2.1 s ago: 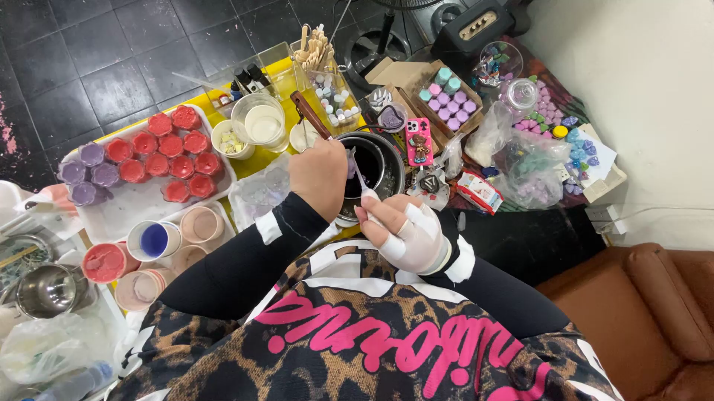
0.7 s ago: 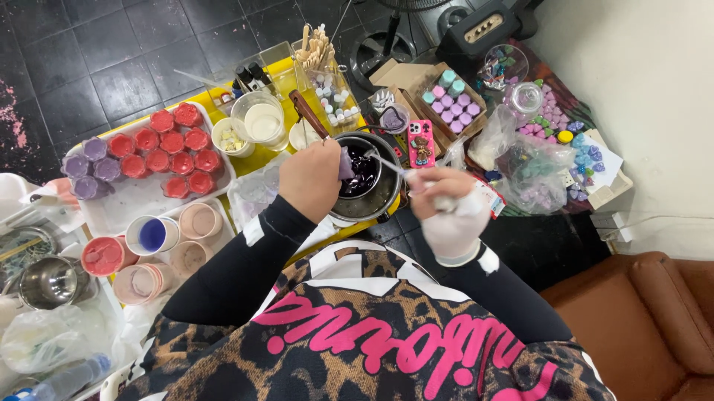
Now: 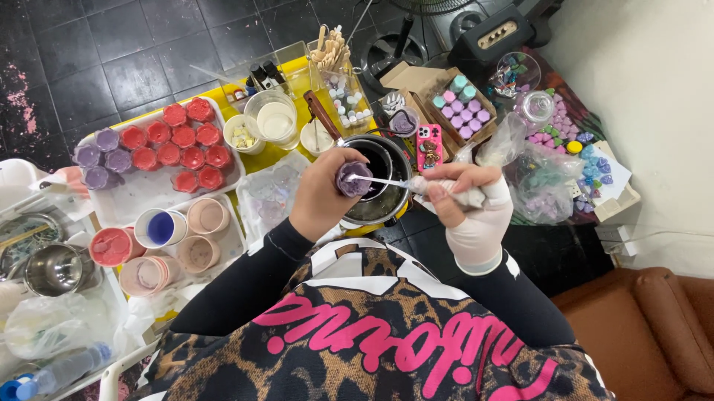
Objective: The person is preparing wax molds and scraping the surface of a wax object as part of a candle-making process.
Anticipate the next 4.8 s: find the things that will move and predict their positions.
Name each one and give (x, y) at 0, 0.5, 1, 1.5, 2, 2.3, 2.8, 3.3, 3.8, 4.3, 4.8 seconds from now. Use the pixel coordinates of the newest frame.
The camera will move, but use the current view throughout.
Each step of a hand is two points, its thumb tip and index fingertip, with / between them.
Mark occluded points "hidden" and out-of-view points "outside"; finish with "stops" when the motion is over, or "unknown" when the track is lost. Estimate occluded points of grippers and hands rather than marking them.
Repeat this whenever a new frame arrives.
purple wax flower: (354, 179) (353, 187) (356, 183) (358, 194) (365, 199) (367, 198) (364, 184) (357, 176) (356, 163) (367, 198) (364, 229)
metal spoon with white wrapped handle: (415, 185) (414, 192) (405, 206) (402, 224) (423, 205) (430, 199) (416, 186) (415, 181) (445, 173) (425, 187) (405, 212)
left hand: (364, 187)/(360, 162) (378, 197)/(366, 171) (364, 186)/(362, 166) (367, 199)/(366, 179) (376, 215)/(376, 195) (384, 219)/(379, 198) (378, 201)/(369, 166) (349, 160)/(354, 159) (356, 171)/(360, 148) (380, 223)/(383, 199) (362, 256)/(381, 238)
right hand: (433, 189)/(457, 184) (432, 197)/(459, 195) (430, 204)/(449, 208) (418, 219)/(439, 226) (434, 204)/(462, 197) (435, 210)/(456, 191) (423, 196)/(440, 181) (428, 185)/(441, 179) (471, 173)/(482, 166) (435, 202)/(450, 175) (401, 222)/(422, 206)

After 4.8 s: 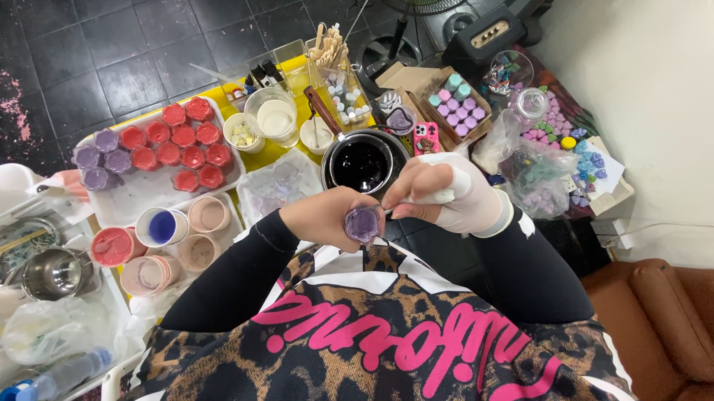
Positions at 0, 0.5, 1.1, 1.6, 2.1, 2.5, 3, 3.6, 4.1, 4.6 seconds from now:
purple wax flower: (361, 224) (364, 226) (372, 220) (367, 208) (363, 198) (359, 199) (363, 190) (375, 198) (372, 204) (372, 208)
metal spoon with white wrapped handle: (402, 205) (401, 206) (413, 203) (413, 201) (408, 200) (409, 200) (409, 215) (403, 227) (405, 238) (419, 225)
left hand: (360, 252)/(378, 233) (363, 250)/(377, 234) (374, 243)/(387, 223) (375, 228)/(382, 204) (374, 212)/(374, 190) (373, 207)/(368, 185) (381, 202)/(369, 167) (390, 212)/(386, 184) (384, 221)/(387, 194) (385, 224)/(389, 204)
right hand: (398, 216)/(419, 198) (395, 217)/(410, 208) (410, 211)/(431, 202) (412, 204)/(435, 199) (413, 201)/(433, 198) (413, 199)/(437, 195) (397, 222)/(421, 220) (401, 233)/(406, 237) (418, 264)/(436, 269) (427, 243)/(455, 245)

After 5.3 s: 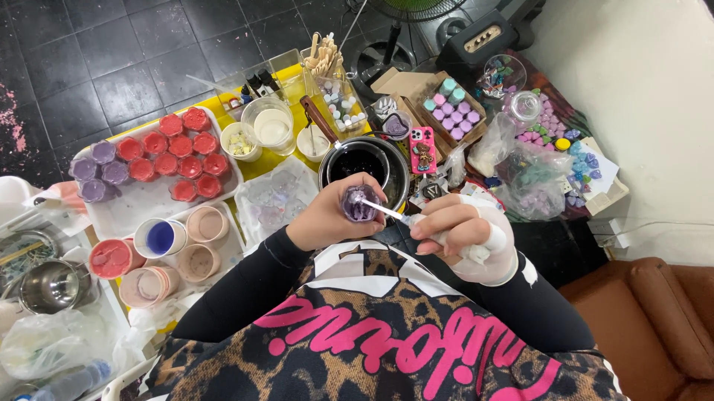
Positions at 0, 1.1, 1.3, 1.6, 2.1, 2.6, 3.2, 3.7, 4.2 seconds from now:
purple wax flower: (359, 204) (363, 204) (362, 196) (358, 185) (362, 175) (357, 161) (325, 200) (310, 216) (317, 216)
metal spoon with white wrapped handle: (415, 223) (408, 221) (409, 218) (400, 199) (403, 191) (407, 196) (400, 184) stops
left hand: (380, 228)/(381, 202) (376, 220)/(376, 197) (374, 213)/(375, 189) (353, 192)/(360, 166) (357, 163)/(362, 159) (348, 157)/(357, 150) (337, 203)/(329, 180) (328, 219)/(313, 198) (336, 221)/(320, 199)
right hand: (415, 247)/(451, 243) (403, 244)/(432, 238) (403, 243)/(430, 237) (399, 215)/(424, 214) (405, 202)/(424, 200) (408, 205)/(419, 204) (402, 192)/(408, 187) (414, 189)/(425, 186) (410, 185)/(421, 185)

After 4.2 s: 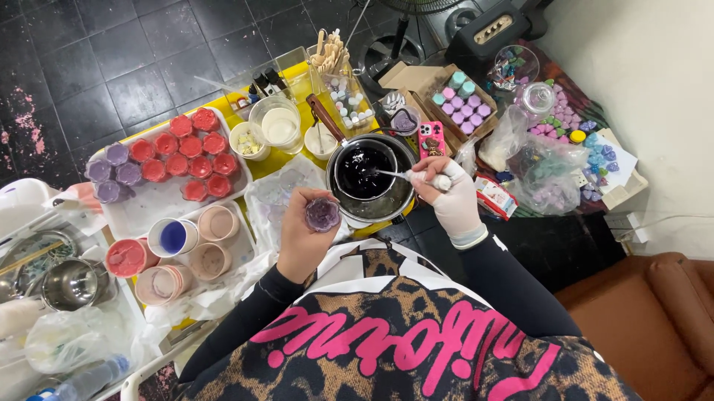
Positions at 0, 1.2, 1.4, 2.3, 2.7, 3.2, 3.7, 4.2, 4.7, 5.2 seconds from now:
purple wax flower: (322, 214) (334, 211) (333, 210) (330, 208) (328, 207) (328, 206) (332, 204) (355, 191) (356, 200) (357, 197)
metal spoon with white wrapped handle: (409, 176) (420, 176) (424, 175) (431, 177) (441, 177) (457, 181) (446, 178) (430, 207) (406, 221) (404, 216)
left hand: (341, 218)/(325, 197) (350, 217)/(338, 194) (351, 216)/(338, 193) (350, 214)/(337, 191) (349, 213)/(334, 192) (349, 214)/(334, 192) (350, 213)/(336, 187) (372, 201)/(365, 172) (367, 206)/(358, 181) (366, 198)/(355, 180)
right hand: (416, 181)/(427, 180) (431, 176)/(445, 172) (443, 172)/(454, 168) (452, 163)/(456, 162) (462, 163)/(471, 158) (477, 161)/(489, 159) (464, 161)/(476, 158) (463, 227)/(471, 212) (408, 240)/(422, 238) (420, 221)/(429, 221)

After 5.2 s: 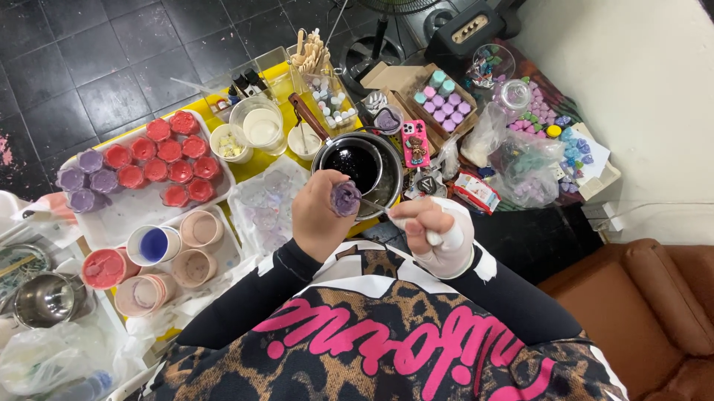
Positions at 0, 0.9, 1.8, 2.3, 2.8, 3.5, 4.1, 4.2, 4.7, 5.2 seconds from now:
purple wax flower: (345, 198) (334, 187) (302, 212) (302, 209) (313, 205) (322, 197) (343, 195) (346, 197) (348, 205) (349, 208)
metal spoon with white wrapped handle: (393, 215) (394, 194) (388, 190) (408, 179) (424, 186) (438, 174) (390, 221) (381, 222) (388, 199) (386, 183)
left hand: (354, 198)/(342, 181) (353, 180)/(326, 169) (323, 201)/(297, 193) (331, 207)/(296, 191) (333, 205)/(306, 186) (338, 205)/(315, 175) (354, 203)/(346, 175) (356, 207)/(349, 177) (350, 210)/(350, 188) (352, 210)/(351, 191)
right hand: (408, 220)/(417, 219) (424, 177)/(423, 178) (393, 203)/(403, 201) (428, 175)/(438, 172) (442, 180)/(454, 176) (462, 169)/(476, 167) (407, 243)/(411, 248) (394, 251)/(394, 251) (389, 205)/(400, 198) (394, 172)/(406, 163)

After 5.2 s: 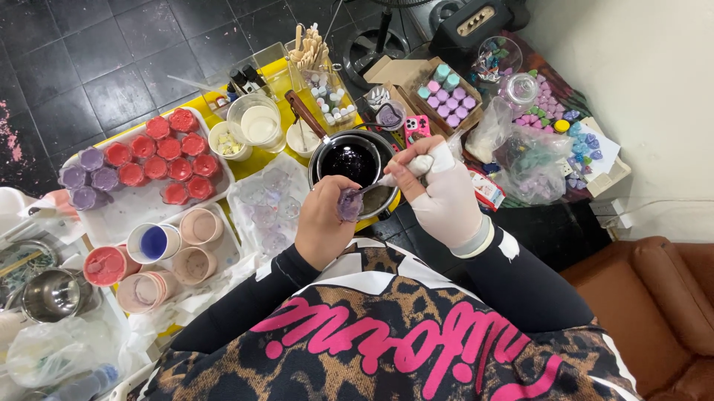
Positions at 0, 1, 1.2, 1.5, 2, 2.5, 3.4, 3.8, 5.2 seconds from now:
purple wax flower: (350, 205) (326, 186) (327, 185) (331, 191) (326, 195) (322, 187) (331, 182) stops
metal spoon with white wrapped handle: (387, 179) (385, 185) (392, 192) (378, 209) (384, 199) (379, 192) (387, 190) (391, 189) (386, 193)
left hand: (353, 206)/(352, 188) (337, 184)/(320, 167) (337, 183)/(320, 165) (344, 189)/(329, 171) (336, 190)/(321, 175) (330, 189)/(317, 168) (340, 181)/(329, 163) (353, 182)/(335, 163) (337, 185)/(330, 167)
right hand: (396, 168)/(407, 159) (406, 174)/(418, 170) (412, 188)/(428, 182) (381, 225)/(397, 228) (400, 194)/(413, 191) (401, 182)/(409, 179) (408, 180)/(417, 176) (415, 179)/(425, 177) (408, 181)/(417, 178)

